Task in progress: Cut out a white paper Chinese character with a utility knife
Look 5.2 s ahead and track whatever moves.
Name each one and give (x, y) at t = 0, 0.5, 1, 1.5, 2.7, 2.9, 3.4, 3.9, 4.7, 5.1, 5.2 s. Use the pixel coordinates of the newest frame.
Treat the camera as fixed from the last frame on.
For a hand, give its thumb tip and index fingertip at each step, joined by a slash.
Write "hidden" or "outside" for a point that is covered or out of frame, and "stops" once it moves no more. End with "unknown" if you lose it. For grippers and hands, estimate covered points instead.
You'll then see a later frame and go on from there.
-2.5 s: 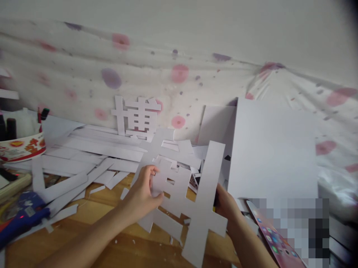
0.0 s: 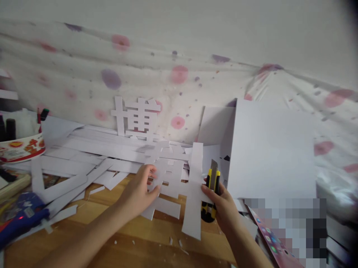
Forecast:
white Chinese character cutout: (172, 182) (171, 179) (172, 179) (175, 180) (179, 185) (179, 185) (178, 185) (179, 186) stops
yellow and black utility knife: (210, 193) (210, 193) (212, 192) (179, 202) (177, 206) (177, 206) (176, 206) (178, 210) (177, 211) (177, 208) hidden
left hand: (159, 187)/(157, 174) (173, 205)/(167, 184) (165, 185)/(159, 178) (166, 185)/(159, 182) (167, 189)/(159, 188) (167, 190)/(159, 189) (166, 190)/(157, 191) (167, 192)/(157, 192) stops
right hand: (202, 185)/(204, 180) (202, 185)/(204, 180) (219, 182)/(204, 187) (189, 209)/(183, 191) (190, 213)/(183, 196) (189, 215)/(182, 195) (187, 212)/(181, 191) (192, 213)/(183, 198) (195, 215)/(190, 205) (194, 213)/(189, 203) (196, 212)/(190, 198)

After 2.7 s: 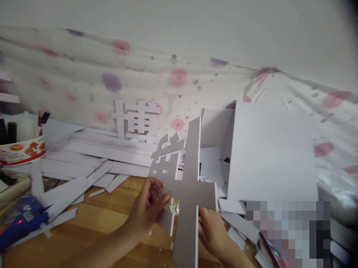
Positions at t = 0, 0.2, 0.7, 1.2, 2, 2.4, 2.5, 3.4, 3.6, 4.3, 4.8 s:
left hand: (167, 192)/(159, 191) (167, 192)/(159, 191) (166, 193)/(157, 193) (167, 195)/(157, 195) stops
right hand: (191, 216)/(183, 199) (189, 218)/(182, 198) (187, 215)/(182, 194) (192, 217)/(183, 201) (195, 219)/(190, 208) (195, 216)/(189, 206) (196, 215)/(190, 200) (196, 213)/(192, 203) (196, 212)/(191, 204) (196, 213)/(191, 208) (194, 208)/(190, 209)

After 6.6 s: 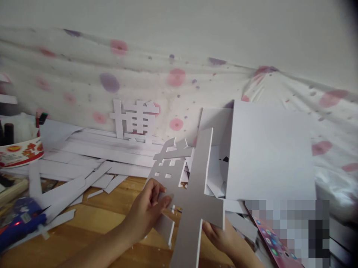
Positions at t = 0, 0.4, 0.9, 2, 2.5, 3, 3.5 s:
white Chinese character cutout: (182, 193) (181, 192) (178, 188) (180, 190) (177, 187) (181, 193) (182, 193)
right hand: (200, 216)/(192, 225) (201, 212)/(194, 222) (199, 212)/(190, 218) (195, 209)/(185, 214) (196, 213)/(189, 221) (199, 212)/(190, 223) (197, 214)/(187, 223)

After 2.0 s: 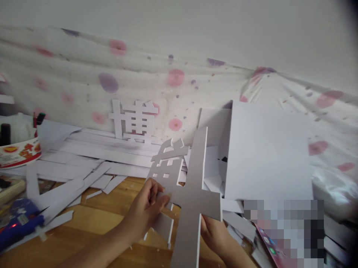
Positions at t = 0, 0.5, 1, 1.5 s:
right hand: (194, 209)/(184, 214) (195, 213)/(188, 221) (198, 212)/(189, 223) (196, 214)/(187, 223)

